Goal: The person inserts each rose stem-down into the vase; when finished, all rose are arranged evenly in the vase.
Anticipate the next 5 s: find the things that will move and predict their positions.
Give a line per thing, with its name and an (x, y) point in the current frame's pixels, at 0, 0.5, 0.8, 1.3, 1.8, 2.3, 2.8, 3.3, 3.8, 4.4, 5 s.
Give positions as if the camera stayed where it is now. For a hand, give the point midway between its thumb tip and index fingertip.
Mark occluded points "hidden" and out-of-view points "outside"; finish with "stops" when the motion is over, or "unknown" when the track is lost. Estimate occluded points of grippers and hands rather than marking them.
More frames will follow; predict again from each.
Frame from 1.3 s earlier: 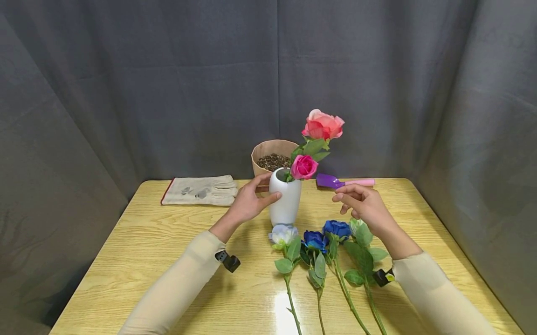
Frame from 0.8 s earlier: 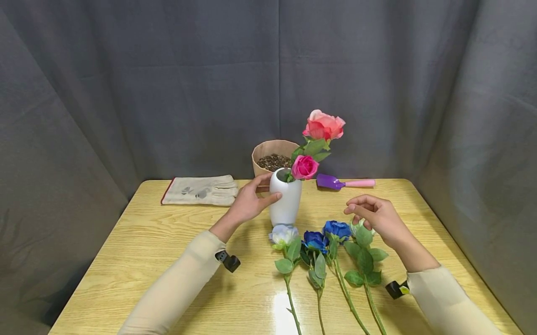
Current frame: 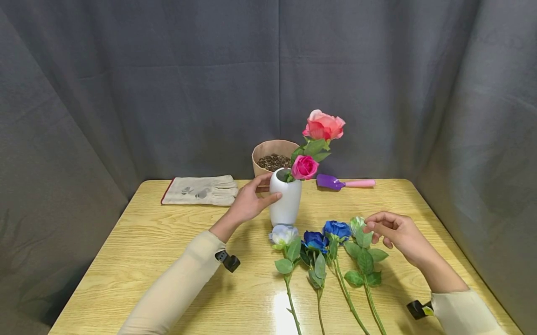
pale green-white rose: (364, 263) (364, 263) (364, 263) (364, 263) (364, 263) (364, 263) (364, 263) (364, 262) (373, 257) (374, 248) (372, 247)
right hand: (362, 220) (367, 235) (369, 247) (371, 263) (370, 279) (370, 289) (369, 296) (369, 296) (374, 280) (375, 271) (373, 270)

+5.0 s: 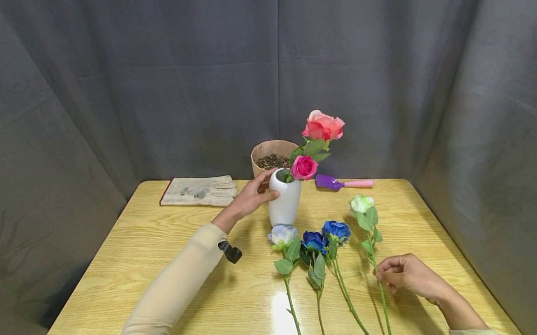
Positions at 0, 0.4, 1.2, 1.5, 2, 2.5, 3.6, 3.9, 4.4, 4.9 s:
pale green-white rose: (372, 248) (372, 248) (370, 249) (371, 245) (371, 233) (370, 217) (378, 182) (386, 176) (389, 166) (391, 158)
right hand: (373, 270) (372, 270) (370, 270) (369, 266) (364, 253) (357, 238) (352, 199) (354, 192) (353, 181) (351, 171)

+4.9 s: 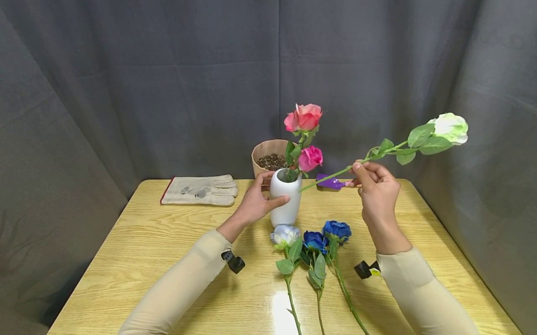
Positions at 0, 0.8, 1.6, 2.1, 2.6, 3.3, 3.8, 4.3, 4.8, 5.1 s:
pale green-white rose: (391, 151) (382, 142) (367, 144) (368, 160) (364, 155) (365, 140) stops
right hand: (351, 164) (338, 158) (312, 169) (304, 178) (300, 183) (314, 198) (324, 206) (334, 216) (341, 226) (344, 229)

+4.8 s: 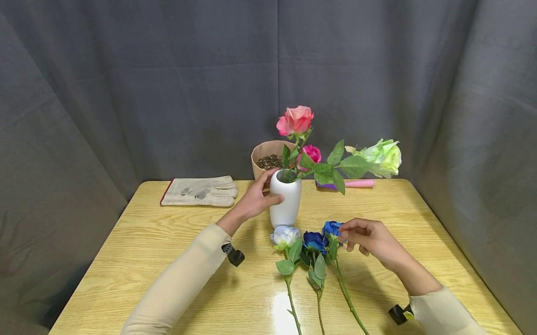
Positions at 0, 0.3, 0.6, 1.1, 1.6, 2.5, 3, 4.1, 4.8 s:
bright blue rose: (338, 269) (338, 269) (338, 269) (338, 269) (338, 269) (337, 269) (338, 267) (352, 229) (361, 199)
right hand: (337, 228) (339, 231) (341, 235) (345, 254) (344, 272) (342, 285) (342, 285) (343, 239) (340, 213)

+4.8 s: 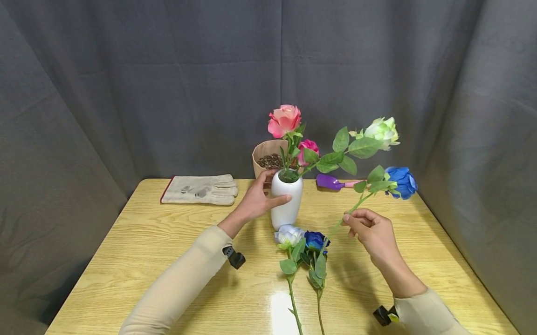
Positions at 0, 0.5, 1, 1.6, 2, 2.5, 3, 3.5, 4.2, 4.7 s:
bright blue rose: (362, 200) (368, 185) (375, 173) (374, 163) (373, 163) (360, 164) (347, 170) (342, 168) (336, 166) (334, 168)
right hand: (341, 213) (342, 196) (342, 183) (341, 169) (340, 166) (327, 170) (309, 177) (302, 178) stops

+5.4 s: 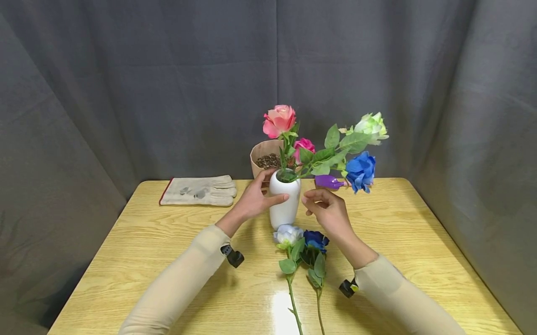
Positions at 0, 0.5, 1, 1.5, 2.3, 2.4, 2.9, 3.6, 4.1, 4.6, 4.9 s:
dark navy blue rose: (317, 274) (317, 274) (317, 274) (317, 274) (317, 274) (317, 274) (317, 274) (318, 275) (324, 272) (334, 252) (337, 242)
right hand: (303, 195) (309, 209) (318, 226) (325, 247) (322, 285) (322, 289) (319, 301) (319, 297) (324, 287) (331, 262) (331, 249)

